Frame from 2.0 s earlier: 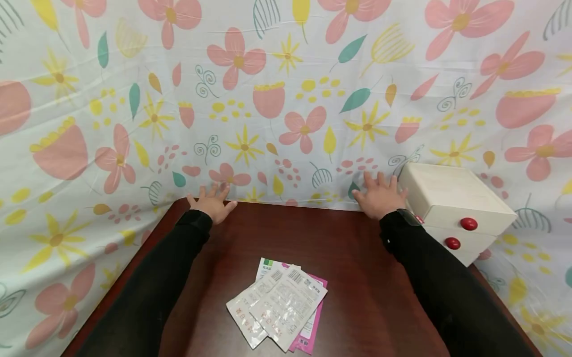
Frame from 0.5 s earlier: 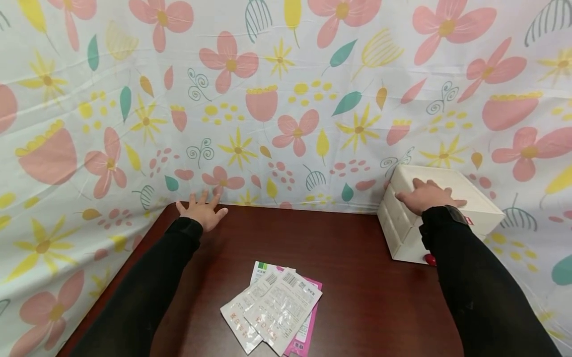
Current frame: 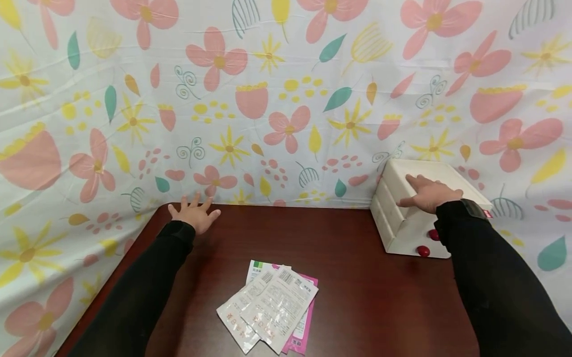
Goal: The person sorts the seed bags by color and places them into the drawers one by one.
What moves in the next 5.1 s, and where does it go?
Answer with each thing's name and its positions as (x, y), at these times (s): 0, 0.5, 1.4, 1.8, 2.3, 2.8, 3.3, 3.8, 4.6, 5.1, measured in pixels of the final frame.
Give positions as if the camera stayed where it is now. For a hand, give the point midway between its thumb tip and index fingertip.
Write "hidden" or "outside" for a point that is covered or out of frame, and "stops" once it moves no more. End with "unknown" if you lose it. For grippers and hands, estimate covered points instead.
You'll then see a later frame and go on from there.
cream mini drawer cabinet: (427, 205) (428, 205) (418, 207) (405, 206) (393, 206) (380, 206) (366, 206) (353, 205) (333, 204) (319, 203)
right hand: (412, 188) (416, 196) (403, 196) (388, 196) (376, 194) unknown

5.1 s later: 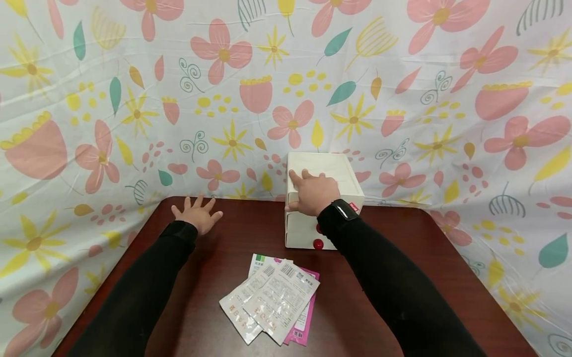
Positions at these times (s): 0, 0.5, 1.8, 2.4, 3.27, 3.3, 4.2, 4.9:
cream mini drawer cabinet: (322, 198) (311, 197) (294, 196) stops
right hand: (296, 190) (285, 189) (267, 189) (273, 188) (307, 166) (311, 163) (367, 180) (369, 209)

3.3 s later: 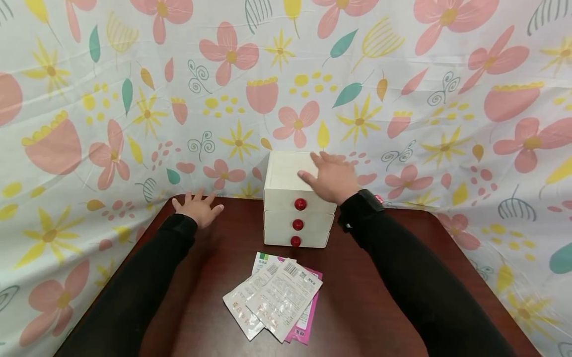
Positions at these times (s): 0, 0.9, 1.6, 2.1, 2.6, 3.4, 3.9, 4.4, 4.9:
left hand: (226, 199) (238, 182) (265, 174) (278, 183) (280, 189) (281, 188) (281, 186) stops
right hand: (315, 164) (372, 181) (373, 210) (367, 222) (359, 230) (339, 224) (314, 210) (302, 203) (305, 204)

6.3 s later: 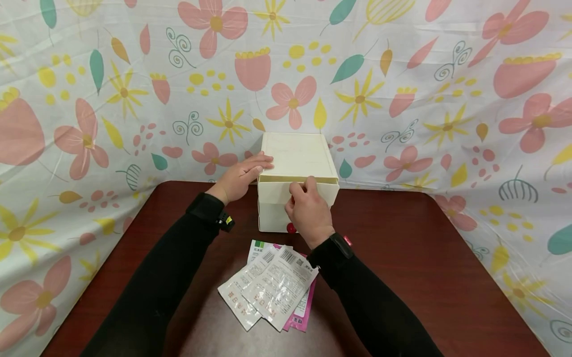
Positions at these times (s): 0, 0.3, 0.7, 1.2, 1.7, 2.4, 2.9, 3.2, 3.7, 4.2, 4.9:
cream drawer with red knob: (298, 190) (299, 193) (299, 194) (299, 197) (299, 199) (300, 202) stops
right hand: (302, 197) (301, 202) (302, 207) (303, 212) (303, 217) (305, 227) (304, 230) (303, 231) (302, 232) (324, 242) (353, 262)

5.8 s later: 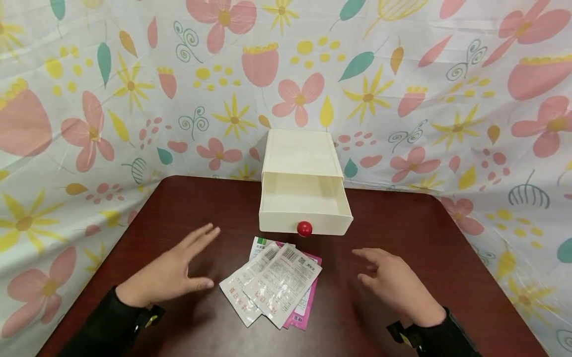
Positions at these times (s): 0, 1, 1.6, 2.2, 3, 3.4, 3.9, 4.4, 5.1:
white sunflower seed bag: (282, 286) (282, 286) (282, 286) (284, 284) (281, 292) (286, 301) (285, 303) (281, 305) (278, 301)
left hand: (226, 257) (259, 297) (265, 300) (266, 307) (270, 313) (266, 311) (274, 317) (280, 322) (278, 312)
right hand: (364, 265) (347, 268) (331, 270) (320, 275) (314, 273) (331, 292) (321, 295) (318, 299) (310, 295)

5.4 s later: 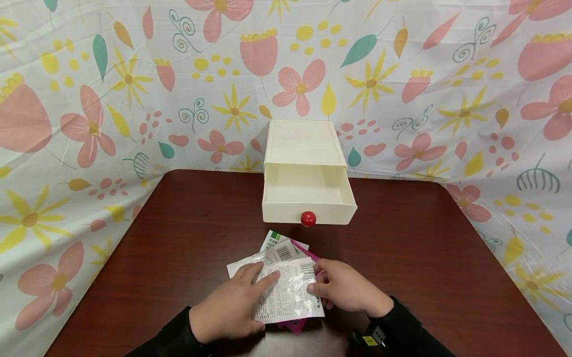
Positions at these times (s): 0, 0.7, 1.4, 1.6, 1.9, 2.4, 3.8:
white sunflower seed bag: (284, 291) (287, 292) (292, 282) (303, 283) (311, 283) (332, 274) hidden
left hand: (281, 299) (275, 305) (265, 294) (250, 274) (233, 248) (226, 228) (234, 217)
right hand: (318, 286) (330, 290) (338, 282) (347, 279) (360, 280) (388, 271) unknown

